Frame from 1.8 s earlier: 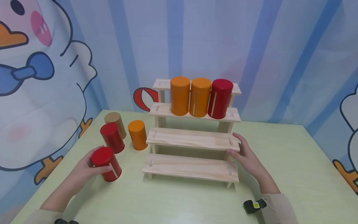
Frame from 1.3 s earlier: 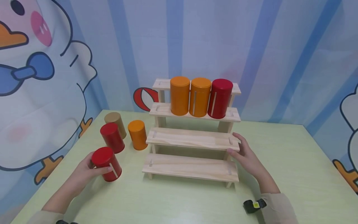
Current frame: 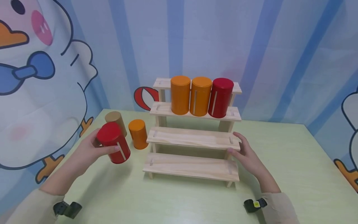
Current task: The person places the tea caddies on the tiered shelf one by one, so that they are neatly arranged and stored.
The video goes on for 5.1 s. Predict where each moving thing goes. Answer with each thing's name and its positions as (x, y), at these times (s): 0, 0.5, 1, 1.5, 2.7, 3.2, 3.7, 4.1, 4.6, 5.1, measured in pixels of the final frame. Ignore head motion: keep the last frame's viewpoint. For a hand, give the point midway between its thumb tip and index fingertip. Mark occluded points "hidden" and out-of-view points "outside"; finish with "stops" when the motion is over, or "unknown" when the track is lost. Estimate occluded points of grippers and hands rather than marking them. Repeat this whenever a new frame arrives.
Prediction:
red tea caddy: (114, 144) (127, 135) (147, 129) (167, 124) (200, 124) (205, 126) (209, 126) stops
left hand: (121, 135) (133, 128) (152, 122) (171, 117) (202, 116) (208, 118) (210, 118) (212, 118) (210, 119) (198, 121)

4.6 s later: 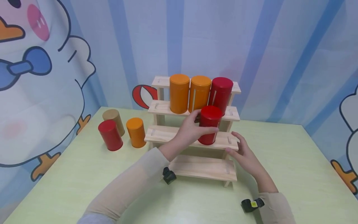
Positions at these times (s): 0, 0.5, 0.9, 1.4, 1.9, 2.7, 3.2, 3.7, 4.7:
left hand: (209, 118) (197, 120) (183, 117) (156, 114) (141, 116) (138, 120) (138, 123) (138, 126) (137, 123)

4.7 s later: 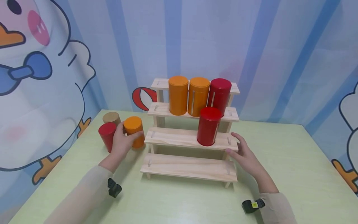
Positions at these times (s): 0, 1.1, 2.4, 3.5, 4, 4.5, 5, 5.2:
orange tea caddy: (134, 132) (135, 125) (165, 124) (184, 124) stops
left hand: (137, 125) (139, 118) (168, 116) (186, 117) (187, 116) (185, 116) (169, 114) (162, 113)

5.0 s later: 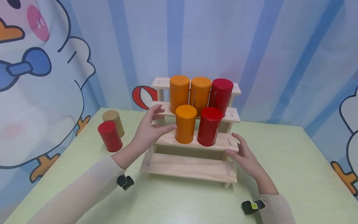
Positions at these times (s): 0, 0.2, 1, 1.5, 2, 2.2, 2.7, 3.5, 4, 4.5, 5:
red tea caddy: (110, 136) (110, 136) (110, 136) (110, 136) (110, 136) (110, 136) (110, 136) (110, 137) (108, 140) (110, 144) (127, 149)
left hand: (170, 114) (162, 113) (126, 114) (114, 120) (110, 125) (111, 127) (113, 130) (113, 131) (111, 133) (115, 136) (132, 142)

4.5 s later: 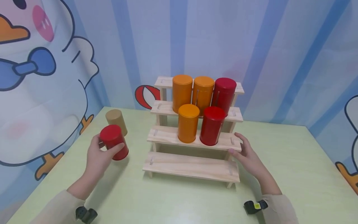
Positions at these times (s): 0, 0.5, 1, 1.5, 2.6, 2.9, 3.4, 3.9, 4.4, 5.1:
red tea caddy: (114, 142) (131, 148) (155, 153) (180, 156) (213, 157) stops
left hand: (118, 135) (135, 141) (158, 146) (182, 147) (213, 149) (214, 149) (214, 150) (213, 150) (203, 148) (163, 130)

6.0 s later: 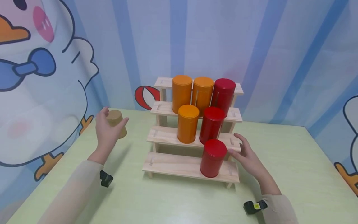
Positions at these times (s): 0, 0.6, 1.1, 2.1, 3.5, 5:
tan tea caddy: (116, 123) (116, 123) (116, 123) (116, 124) (117, 131) (163, 153)
left hand: (123, 112) (118, 111) (116, 114) (119, 119) (122, 126) (166, 147)

